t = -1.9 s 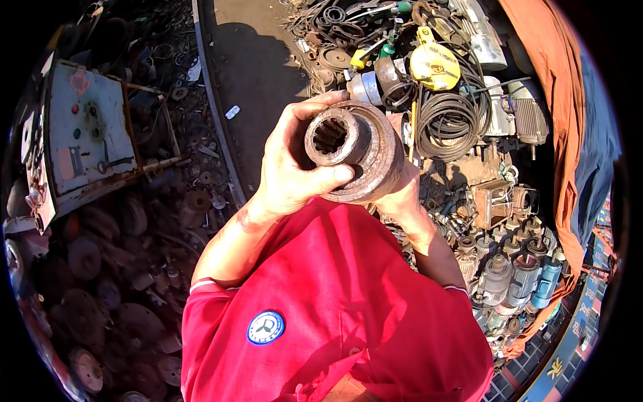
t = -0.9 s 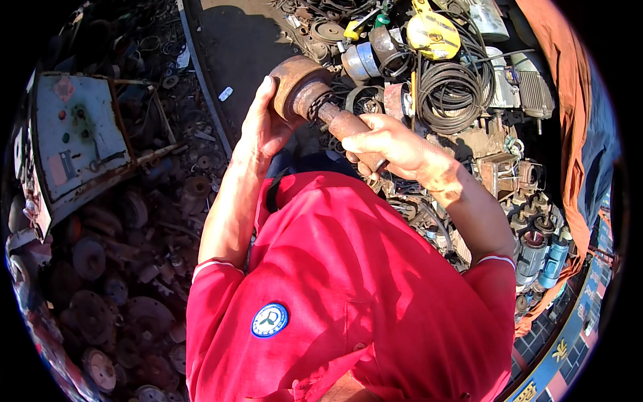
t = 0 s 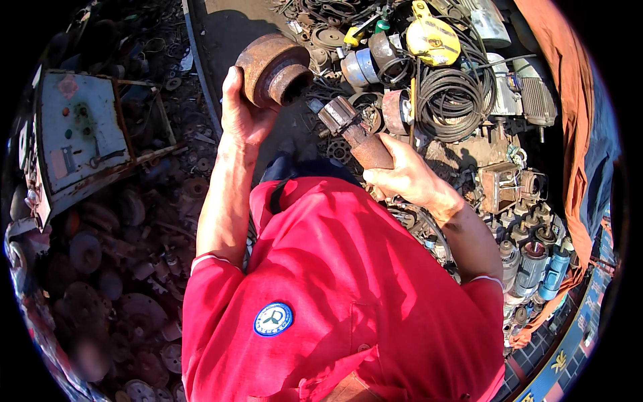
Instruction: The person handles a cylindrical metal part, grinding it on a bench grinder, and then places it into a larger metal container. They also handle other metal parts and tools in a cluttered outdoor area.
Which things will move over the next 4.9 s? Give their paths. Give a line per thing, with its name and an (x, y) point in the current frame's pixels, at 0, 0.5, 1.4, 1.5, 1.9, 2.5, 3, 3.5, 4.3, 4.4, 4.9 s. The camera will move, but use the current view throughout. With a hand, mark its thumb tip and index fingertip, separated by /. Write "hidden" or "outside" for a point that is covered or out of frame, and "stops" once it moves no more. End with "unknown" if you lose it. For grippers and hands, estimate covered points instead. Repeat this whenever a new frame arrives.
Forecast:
rusty round splined coupling hub: (273, 71) (304, 85) (303, 69) (292, 59) (242, 20) (204, 0) outside outside hidden hidden hidden
rusty splined shaft with sleeve: (362, 142) (365, 150) (357, 120) (350, 108) (290, 49) outside outside hidden hidden hidden hidden
left hand: (229, 67)/(264, 51) (275, 82)/(295, 63) (277, 64)/(288, 52) (262, 55)/(281, 42) (212, 16)/(242, 11) (175, 4)/outside outside outside unknown
right hand: (363, 174)/(362, 153) (363, 171)/(362, 161) (356, 140)/(359, 110) (348, 131)/(351, 99) (282, 62)/(294, 51) outside outside unknown

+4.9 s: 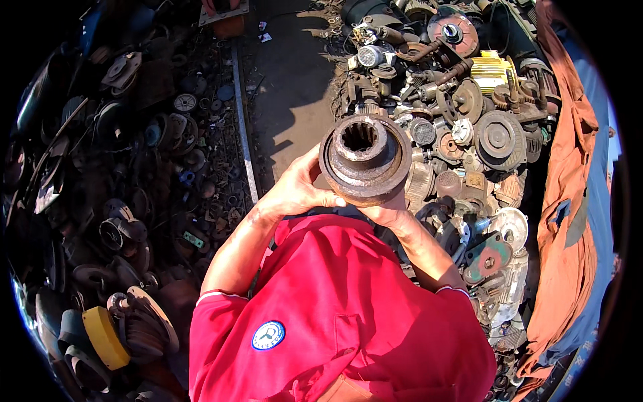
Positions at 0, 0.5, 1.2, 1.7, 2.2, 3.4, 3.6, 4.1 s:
rusty round splined coupling hub: (365, 159) (355, 50) outside outside outside outside stops
rusty splined shaft with sleeve: (372, 204) (367, 82) outside outside outside outside outside outside
left hand: (347, 209)/(345, 139) (258, 107)/(249, 102) (247, 112)/(248, 119) (250, 18)/(248, 23) (245, 24)/(245, 27) outside stops
right hand: (347, 194)/(344, 171) (352, 82)/(352, 72) outside outside outside outside outside outside

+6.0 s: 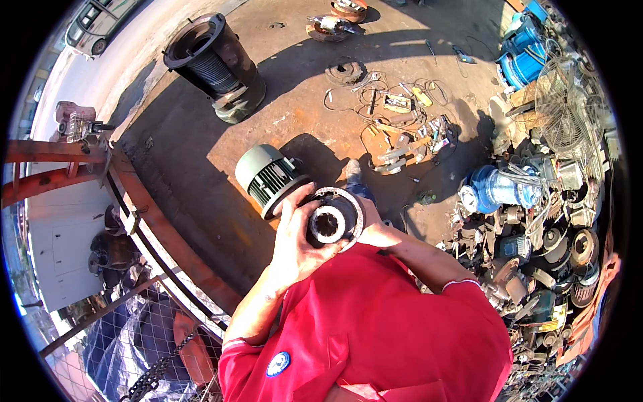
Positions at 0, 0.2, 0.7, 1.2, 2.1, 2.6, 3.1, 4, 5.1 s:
rusty round splined coupling hub: (334, 218) (335, 163) (342, 65) (272, 10) (259, 68) (298, 92) (335, 102) (303, 82) (290, 104)
left hand: (343, 244)/(323, 202) (349, 178)/(324, 139) (354, 62)/(326, 36) (277, 13)/(255, 0) (259, 50)/(249, 74) (301, 64)/(298, 101) (347, 79)/(350, 109) (317, 51)/(318, 58) (320, 55)/(327, 82)
right hand: (332, 226)/(331, 201) (337, 175)/(333, 157) (337, 90)/(329, 73) (268, 23)/(262, 23) (272, 70)/(260, 85) (314, 88)/(304, 106) (339, 102)/(330, 117) (318, 92)/(311, 117) (323, 89)/(319, 103)

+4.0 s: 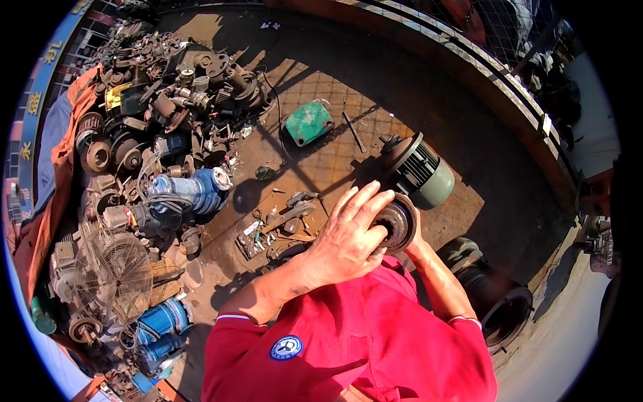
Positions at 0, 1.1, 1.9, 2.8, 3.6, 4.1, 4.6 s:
rusty round splined coupling hub: (391, 223) (403, 207) (392, 217) (379, 220) (410, 225) (473, 259) (445, 266)
rusty splined shaft with sleeve: hidden hidden hidden (399, 232) (405, 256) (456, 283) (448, 281)
left hand: (376, 248)/(376, 234) (374, 252)/(365, 214) (380, 244)/(374, 206) (385, 237)/(377, 197) (397, 183)/(412, 198) (398, 201)/(399, 203) (451, 258)/(452, 259)
right hand: (375, 225)/(380, 198) (370, 228)/(373, 210) (382, 232)/(387, 211) (397, 234)/(399, 226) (401, 258)/(409, 252) (454, 280)/(460, 276) (443, 276)/(450, 272)

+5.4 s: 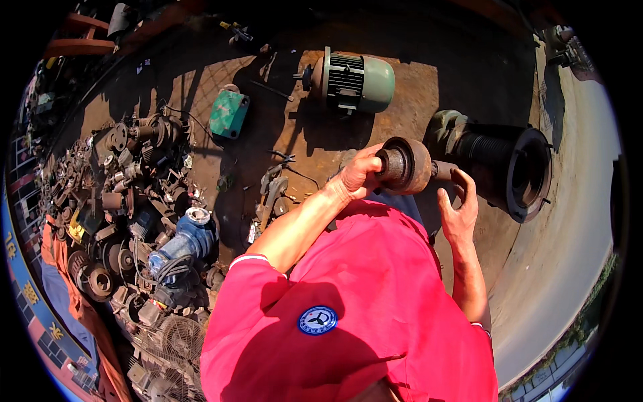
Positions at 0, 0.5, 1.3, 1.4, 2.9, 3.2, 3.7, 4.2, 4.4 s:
rusty round splined coupling hub: (403, 166) (396, 171) (274, 99) (264, 90) (282, 86) (284, 83) (286, 79) stops
rusty splined shaft with sleeve: (444, 172) (423, 183) (310, 131) (296, 124) (261, 128) hidden hidden hidden hidden
left hand: (383, 164)/(402, 149) (379, 164)/(395, 155) (243, 83)/(277, 83) (230, 74)/(266, 74) (278, 88)/(283, 84) (281, 87)/(286, 80) stops
right hand: (440, 191)/(454, 169) (412, 195)/(416, 158) (278, 114)/(288, 108) (267, 103)/(277, 100) (258, 127)/(265, 125) (257, 126)/(262, 124) (251, 123)/(254, 120) stops

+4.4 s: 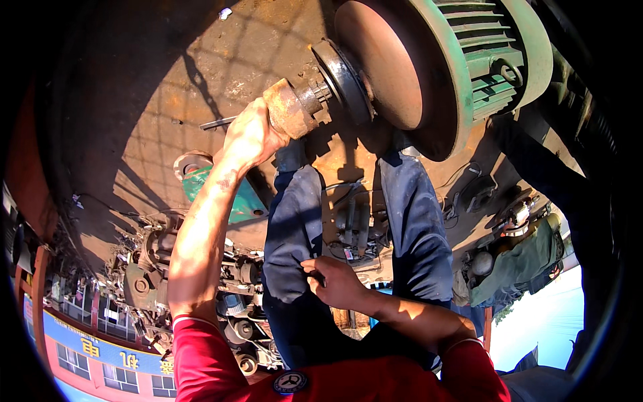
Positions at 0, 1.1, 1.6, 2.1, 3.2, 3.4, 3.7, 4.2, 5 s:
rusty round splined coupling hub: (291, 108) (302, 102) (296, 98) (293, 104) (277, 106) (276, 106) (261, 115) (273, 243) outside
left hand: (286, 125)/(272, 104) (289, 127)/(273, 109) (286, 124)/(270, 101) (285, 131)/(269, 109) (276, 126)/(264, 98) (273, 131)/(263, 98) (256, 139)/(246, 107) (273, 279)/(265, 225) outside
right hand: (311, 281)/(303, 266) (309, 266)/(304, 249) (316, 265)/(311, 249) (317, 264)/(312, 247) (323, 271)/(316, 254) (325, 273)/(317, 254) (323, 274)/(315, 257) (345, 276)/(350, 239) outside

